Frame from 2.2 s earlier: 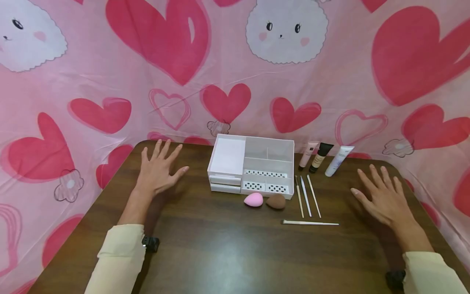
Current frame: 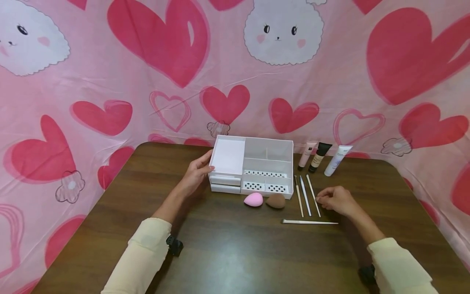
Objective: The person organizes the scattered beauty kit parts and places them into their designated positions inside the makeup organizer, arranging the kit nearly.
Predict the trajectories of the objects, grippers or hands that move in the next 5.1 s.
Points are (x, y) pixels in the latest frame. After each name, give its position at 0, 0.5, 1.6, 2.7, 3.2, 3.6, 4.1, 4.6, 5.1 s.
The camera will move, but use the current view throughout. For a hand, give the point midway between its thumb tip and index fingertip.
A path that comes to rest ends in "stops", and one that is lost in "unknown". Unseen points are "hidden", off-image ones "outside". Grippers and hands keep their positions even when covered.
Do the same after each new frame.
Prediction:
thin white makeup brush: (314, 196) (315, 196) (316, 195) (312, 189) (308, 187) (305, 183) (300, 178) (296, 174) (291, 173)
right hand: (319, 201) (319, 204) (317, 203) (314, 197) (311, 193) (307, 190) (302, 184) (298, 181) (294, 179)

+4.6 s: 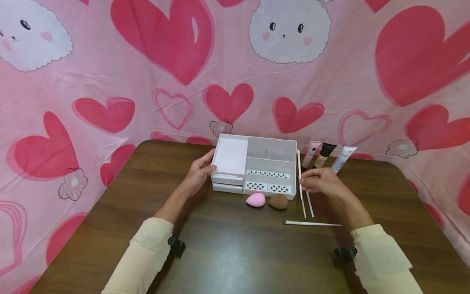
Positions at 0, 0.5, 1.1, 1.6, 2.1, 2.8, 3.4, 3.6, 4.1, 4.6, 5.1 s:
thin white makeup brush: (300, 175) (295, 173) (288, 170) (283, 168) (276, 167) (267, 162) (263, 162) (262, 161) (258, 157) (249, 150) (242, 149)
right hand: (302, 181) (297, 179) (290, 176) (285, 174) (278, 172) (269, 168) (264, 167) (263, 166) (258, 162) (249, 156) (242, 153)

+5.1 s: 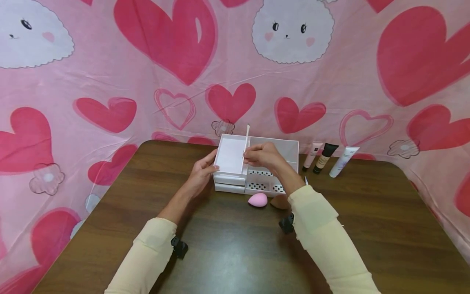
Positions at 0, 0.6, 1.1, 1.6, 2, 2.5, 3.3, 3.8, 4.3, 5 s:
thin white makeup brush: (245, 149) (240, 151) (236, 151) (235, 152) (235, 153) (223, 154) stops
right hand: (244, 153) (238, 155) (234, 156) (233, 158) (233, 158) (233, 158) (236, 155) (254, 159) (284, 160) (304, 173)

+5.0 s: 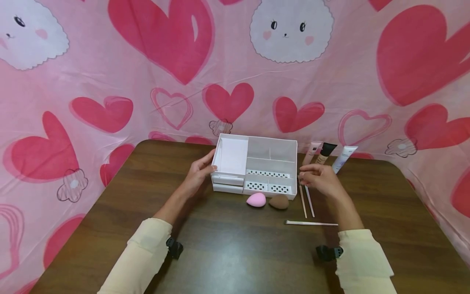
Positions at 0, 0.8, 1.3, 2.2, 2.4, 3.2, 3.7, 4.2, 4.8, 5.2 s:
pale lavender makeup brush: (310, 200) (310, 200) (310, 200) (309, 196) (309, 196) (310, 196) (309, 195) (310, 191) (309, 185) (306, 182)
right hand: (303, 173) (313, 190) (313, 199) (311, 202) (311, 202) (312, 202) (311, 201) (311, 196) (311, 189) (307, 187)

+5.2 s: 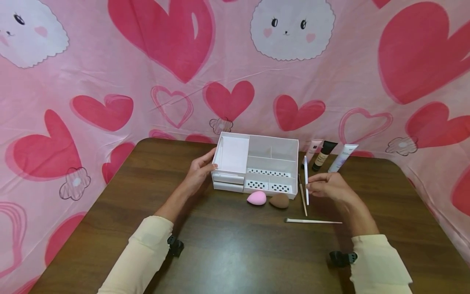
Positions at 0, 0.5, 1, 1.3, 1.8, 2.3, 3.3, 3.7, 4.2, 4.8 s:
pale lavender makeup brush: (306, 180) (303, 175) (296, 172) (291, 169) (285, 166) (280, 165) (263, 161) (259, 160) (251, 153) (244, 150)
right hand: (308, 185) (304, 180) (297, 176) (293, 173) (286, 170) (281, 168) (264, 165) (260, 164) (253, 156) (243, 152)

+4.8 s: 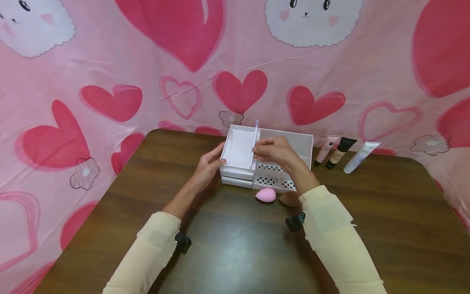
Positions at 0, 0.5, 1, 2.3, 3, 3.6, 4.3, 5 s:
pale lavender makeup brush: (254, 145) (251, 145) (246, 146) (233, 147) stops
right hand: (253, 148) (250, 146) (246, 148) (245, 148) (278, 152) (306, 157) (321, 172) (320, 190)

